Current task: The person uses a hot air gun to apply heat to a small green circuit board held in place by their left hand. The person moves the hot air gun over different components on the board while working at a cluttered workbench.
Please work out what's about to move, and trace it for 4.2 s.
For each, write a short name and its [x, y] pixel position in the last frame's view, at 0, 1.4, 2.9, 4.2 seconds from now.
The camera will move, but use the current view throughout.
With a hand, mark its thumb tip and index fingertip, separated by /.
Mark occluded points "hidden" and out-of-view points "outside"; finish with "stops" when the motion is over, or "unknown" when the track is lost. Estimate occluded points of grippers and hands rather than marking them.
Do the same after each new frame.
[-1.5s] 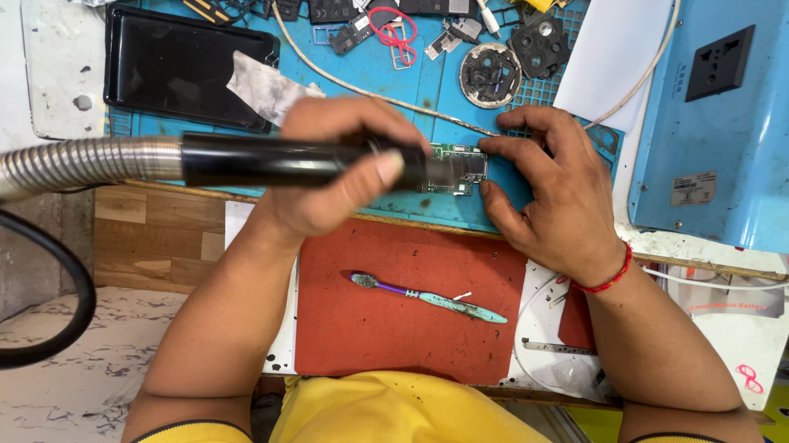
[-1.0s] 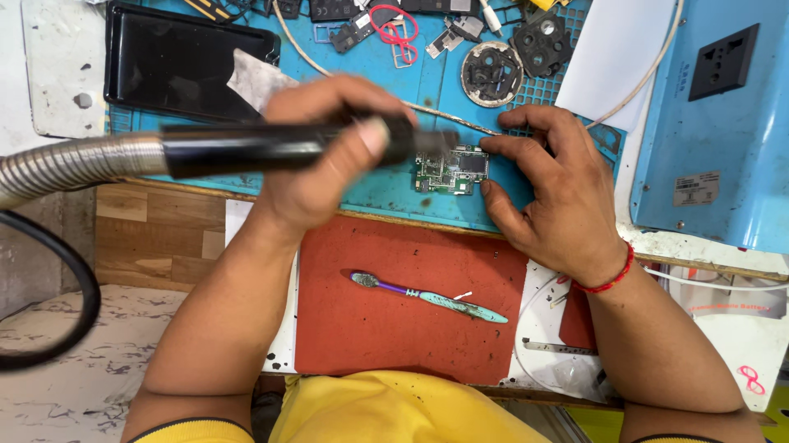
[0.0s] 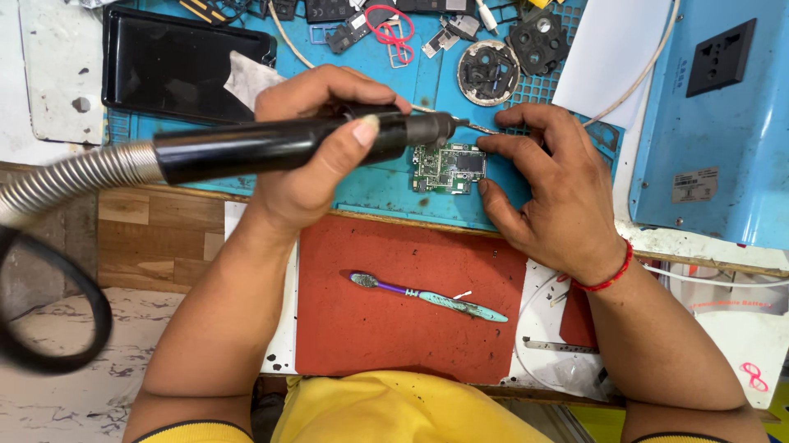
black hot air gun with hose: [265, 145] [270, 149] [283, 161] [283, 161]
left hand: [363, 129]/[378, 105] [373, 149]/[392, 129] [382, 156]/[398, 130] [385, 168]/[407, 143]

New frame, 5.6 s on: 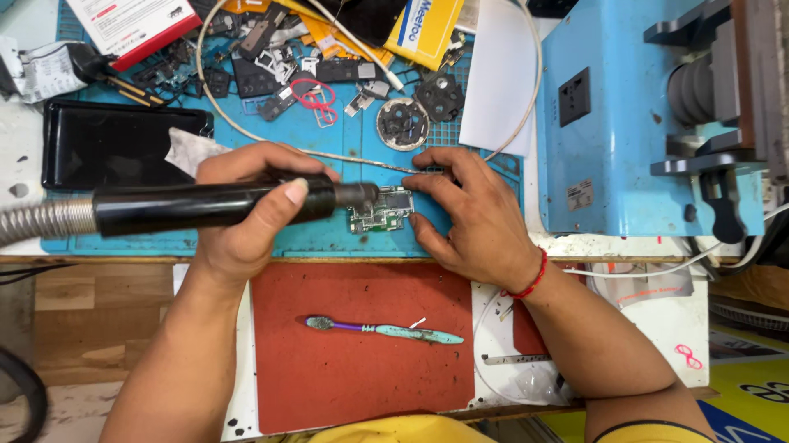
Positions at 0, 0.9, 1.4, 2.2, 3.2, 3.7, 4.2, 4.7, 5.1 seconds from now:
black hot air gun with hose: [203, 206] [218, 208] [223, 213] [230, 212] [230, 204] [232, 207] [224, 205] [230, 209] [219, 203]
left hand: [297, 188]/[316, 173] [300, 191]/[317, 172] [318, 219]/[336, 201] [316, 198]/[329, 181] [319, 199]/[335, 186] [322, 203]/[337, 187] [306, 185]/[321, 167] [319, 209]/[338, 190] [308, 198]/[328, 181]

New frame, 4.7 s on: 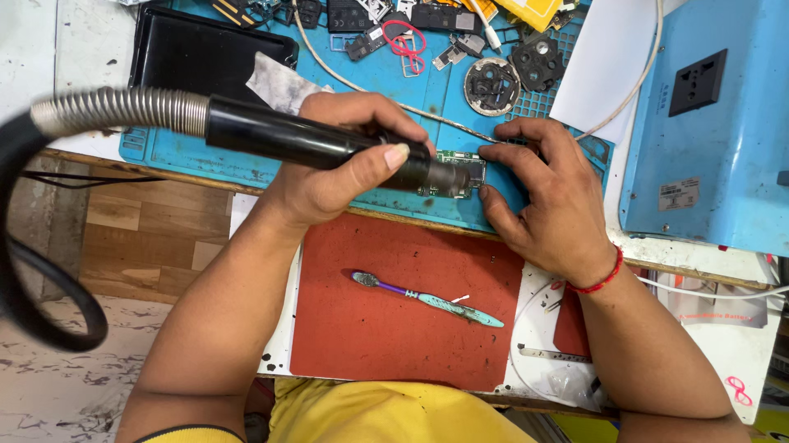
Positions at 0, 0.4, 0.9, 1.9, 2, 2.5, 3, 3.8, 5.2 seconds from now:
black hot air gun with hose: [306, 143] [295, 134] [306, 146] [304, 139] [297, 135] [277, 123] [295, 136] [304, 143] [261, 154]
left hand: [400, 160]/[417, 144] [390, 145]/[408, 132] [401, 155]/[415, 142] [398, 146]/[410, 134] [392, 133]/[405, 119] [381, 126]/[397, 115] [394, 149]/[406, 136] [399, 144]/[410, 132] [355, 149]/[371, 132]
right hand: [488, 190]/[488, 151] [486, 192]/[486, 153] [487, 193]/[487, 153] [487, 189]/[485, 150] [486, 190]/[486, 151] [486, 189]/[486, 152] [486, 190]/[487, 151] [490, 189]/[491, 152] outside

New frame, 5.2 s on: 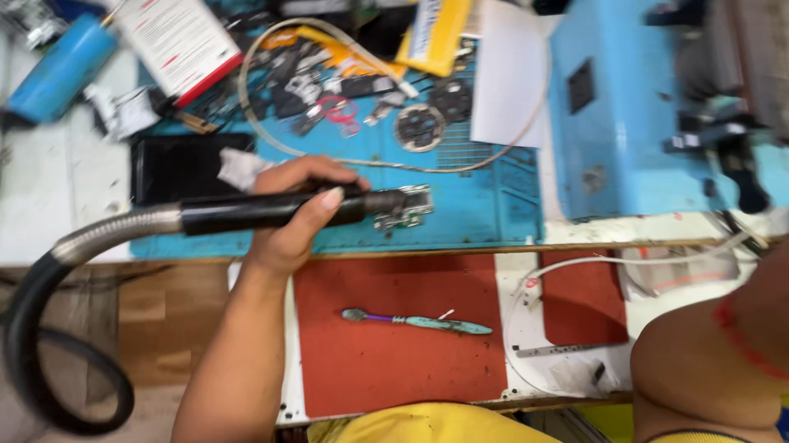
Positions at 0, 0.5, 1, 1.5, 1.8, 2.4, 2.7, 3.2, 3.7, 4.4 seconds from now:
black hot air gun with hose: [265, 210] [307, 189] [301, 197] [304, 196] [293, 191] [296, 192] [288, 186] [275, 177] [296, 190] [274, 188]
left hand: [335, 198]/[348, 183] [375, 177]/[386, 162] [371, 190]/[384, 172] [372, 192]/[383, 180] [370, 185]/[380, 172] [366, 189]/[380, 178] [363, 180]/[375, 167] [351, 164]/[366, 156] [368, 187]/[382, 174] [352, 178]/[369, 166]
right hand: [668, 236]/[772, 173] [455, 215]/[451, 177] [457, 212]/[451, 179] [456, 210]/[451, 179] [456, 211]/[451, 180] [454, 211]/[450, 178] [454, 212]/[447, 178] [458, 213]/[453, 181] stops

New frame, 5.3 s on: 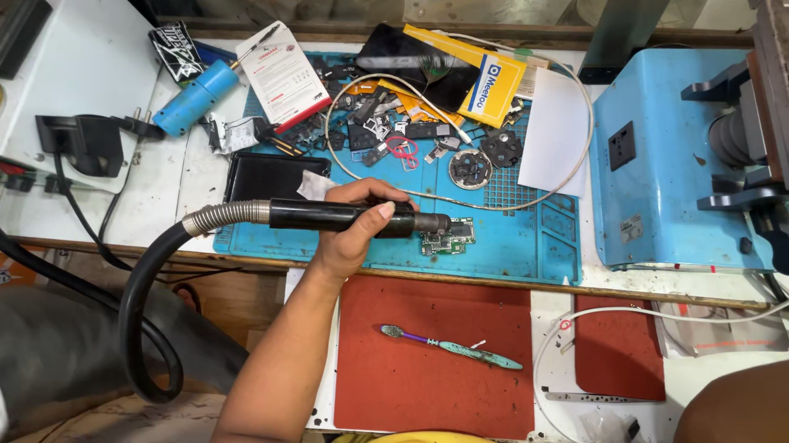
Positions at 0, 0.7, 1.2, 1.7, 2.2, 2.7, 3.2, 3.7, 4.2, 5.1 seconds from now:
black hot air gun with hose: [335, 217] [326, 218] [328, 210] [324, 208] [335, 212] [331, 211] [325, 208] [323, 206] [329, 214] [322, 211]

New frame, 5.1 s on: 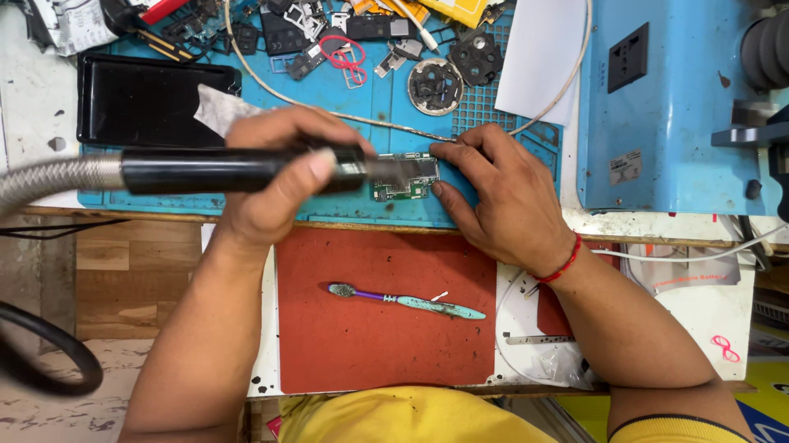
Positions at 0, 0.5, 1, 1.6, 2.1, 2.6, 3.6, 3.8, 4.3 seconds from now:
black hot air gun with hose: [232, 170] [246, 171] [250, 170] [261, 181] [254, 169] [252, 173] stops
left hand: [327, 157]/[347, 136] [336, 156]/[352, 139] [342, 165]/[358, 144] [346, 168]/[361, 148] [346, 170]/[362, 152] [340, 167]/[357, 150] [341, 173]/[358, 156] [339, 169]/[356, 151] [342, 177]/[357, 163]

